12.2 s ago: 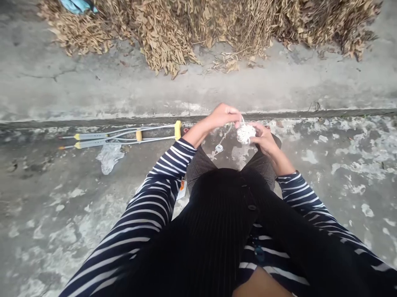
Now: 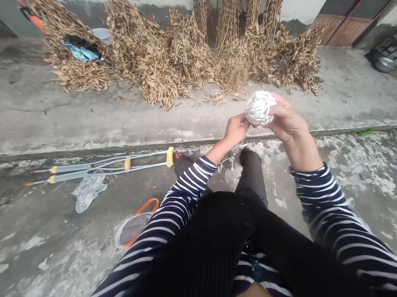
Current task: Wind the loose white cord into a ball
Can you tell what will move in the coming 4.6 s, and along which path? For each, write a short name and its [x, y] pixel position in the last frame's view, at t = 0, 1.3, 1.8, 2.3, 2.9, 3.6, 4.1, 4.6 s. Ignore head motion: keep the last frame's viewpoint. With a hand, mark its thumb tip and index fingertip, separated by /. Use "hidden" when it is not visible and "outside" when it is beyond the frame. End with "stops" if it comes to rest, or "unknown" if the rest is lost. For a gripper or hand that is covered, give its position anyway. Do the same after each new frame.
ball of white cord with loose tail: [261, 109] [276, 120] [286, 109] [327, 101] [254, 126] [270, 123] [344, 87] [301, 100]
left hand: [255, 116]/[255, 121] [210, 130]/[212, 132] [212, 121]/[215, 123] unknown

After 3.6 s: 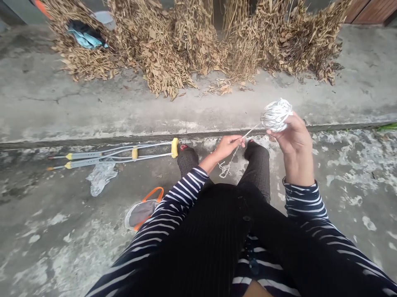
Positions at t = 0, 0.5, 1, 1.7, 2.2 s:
ball of white cord with loose tail: [277, 115] [370, 73] [315, 89] [257, 106] [242, 132]
left hand: [244, 138]/[244, 146] [220, 145]/[221, 151] [222, 129]/[223, 121] [239, 146]/[238, 153] [221, 134]/[219, 143]

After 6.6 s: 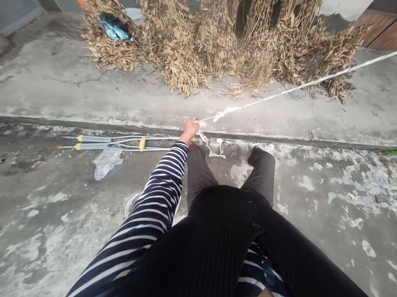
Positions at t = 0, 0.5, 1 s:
ball of white cord with loose tail: [298, 87] [331, 99] [323, 46]
left hand: [198, 127]/[200, 123] [218, 143]/[220, 140] [284, 86]/[286, 78]

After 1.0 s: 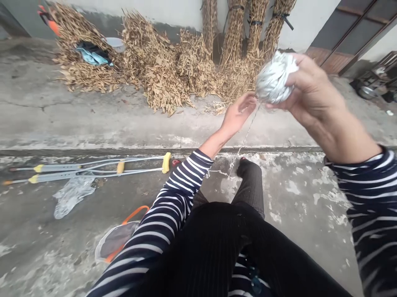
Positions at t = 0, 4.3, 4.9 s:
ball of white cord with loose tail: [276, 78] hidden [248, 152]
left hand: [256, 105]/[257, 98] [213, 141]/[214, 139] [239, 156]/[239, 162]

